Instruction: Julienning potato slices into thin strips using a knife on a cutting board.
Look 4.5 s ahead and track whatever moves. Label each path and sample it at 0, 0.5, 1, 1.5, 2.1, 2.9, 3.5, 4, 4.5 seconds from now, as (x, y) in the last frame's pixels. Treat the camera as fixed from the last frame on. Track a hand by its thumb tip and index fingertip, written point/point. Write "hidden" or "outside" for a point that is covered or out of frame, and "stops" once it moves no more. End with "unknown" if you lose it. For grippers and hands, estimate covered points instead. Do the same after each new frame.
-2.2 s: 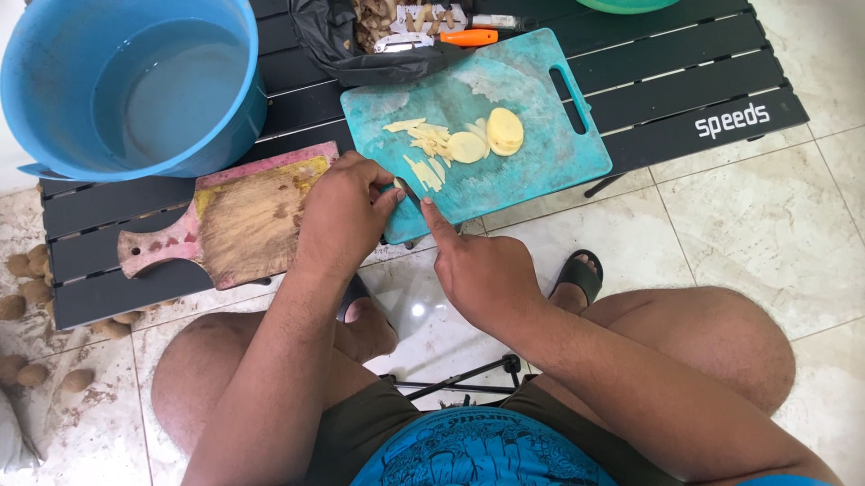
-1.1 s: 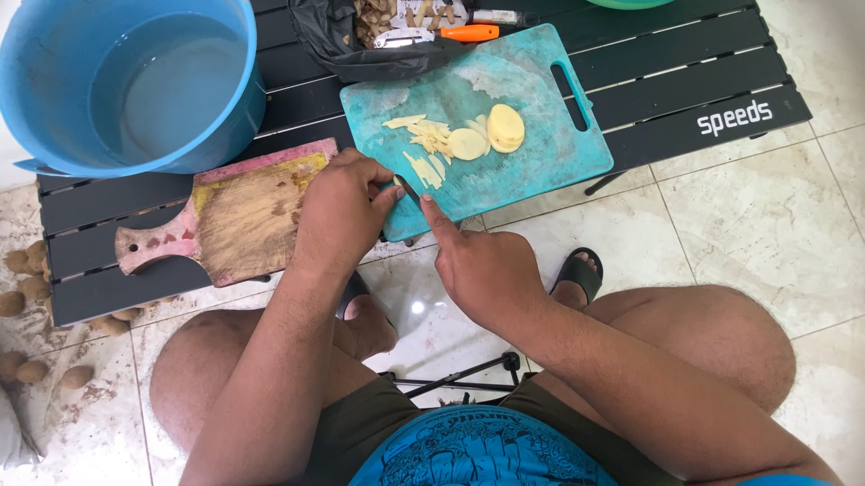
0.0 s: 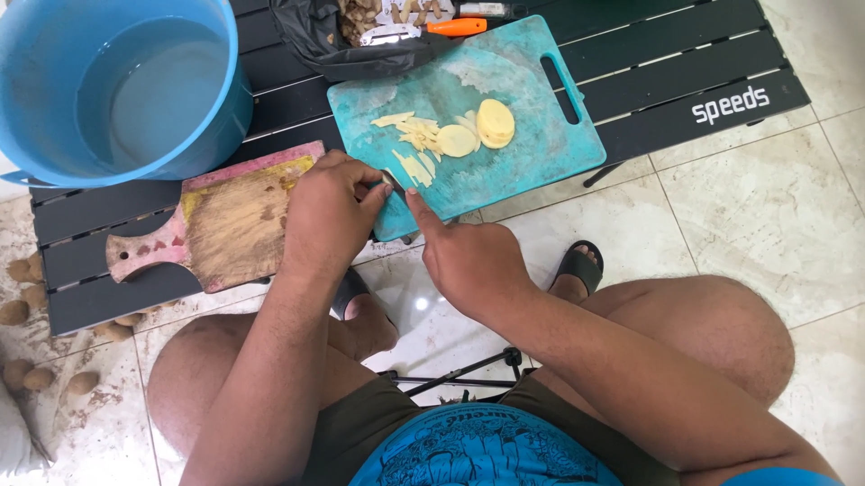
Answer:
small paring knife: (397, 185) (399, 189) (419, 185) (419, 198) (458, 201) (439, 181) (406, 180) (407, 180) (399, 172)
potato slice: (456, 140) (456, 140) (456, 140) (456, 140) (468, 140) (386, 146) (379, 186) (387, 182) (385, 180)
left hand: (379, 195)/(376, 181) (378, 195)/(376, 184) (389, 183)/(386, 159) (372, 181)/(395, 150) (460, 151)/(454, 122) (382, 155)/(381, 122) (388, 203)/(379, 173) (400, 199)/(381, 169) (397, 196)/(379, 172)
right hand: (435, 240)/(419, 195) (439, 241)/(423, 197) (456, 215)/(444, 195) (454, 228)/(435, 206) (473, 214)/(466, 207) (475, 208)/(474, 207) (452, 228)/(428, 190) (451, 227)/(432, 188) (438, 225)/(419, 187)

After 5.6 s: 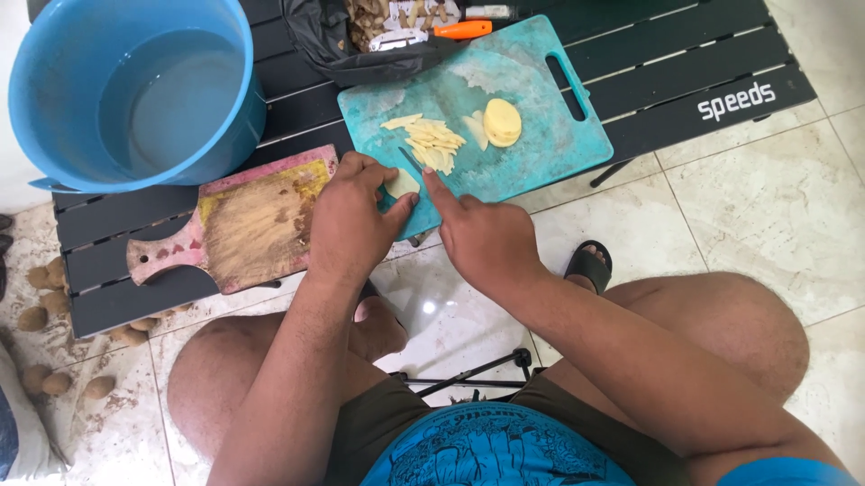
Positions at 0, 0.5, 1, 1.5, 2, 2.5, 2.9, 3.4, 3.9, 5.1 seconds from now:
small paring knife: (414, 162) (410, 173) (417, 174) (409, 173) (412, 178) (414, 165) (414, 180) stops
right hand: (450, 214)/(432, 175) (449, 223)/(430, 183) (457, 228)/(435, 189) (451, 222)/(428, 186) (455, 229)/(435, 190) (451, 217)/(431, 180) (458, 232)/(435, 192) stops

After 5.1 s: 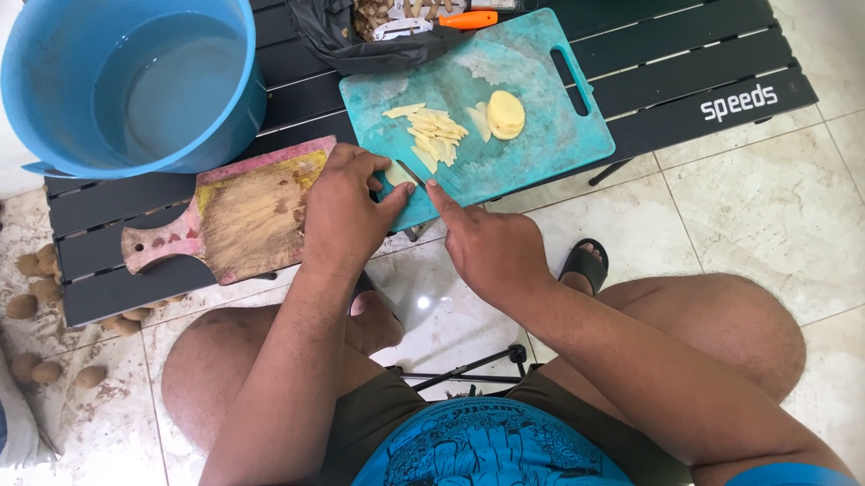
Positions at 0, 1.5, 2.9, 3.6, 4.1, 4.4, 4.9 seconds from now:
right hand: (458, 227)/(435, 186) (461, 218)/(435, 174) stops

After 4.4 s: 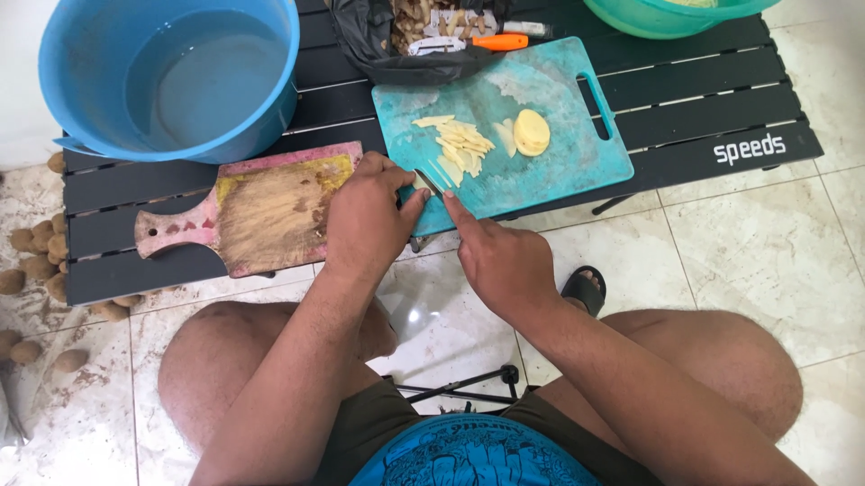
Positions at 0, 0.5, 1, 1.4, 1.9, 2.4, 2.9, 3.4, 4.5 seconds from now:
small paring knife: (431, 185) (430, 180) (426, 167) (432, 179) (432, 181) (421, 165) (433, 182) stops
right hand: (470, 235)/(450, 197) (470, 232)/(448, 191) (463, 220)/(444, 180) (474, 230)/(450, 188) (472, 231)/(449, 189) (460, 216)/(441, 177) (475, 233)/(451, 192) stops

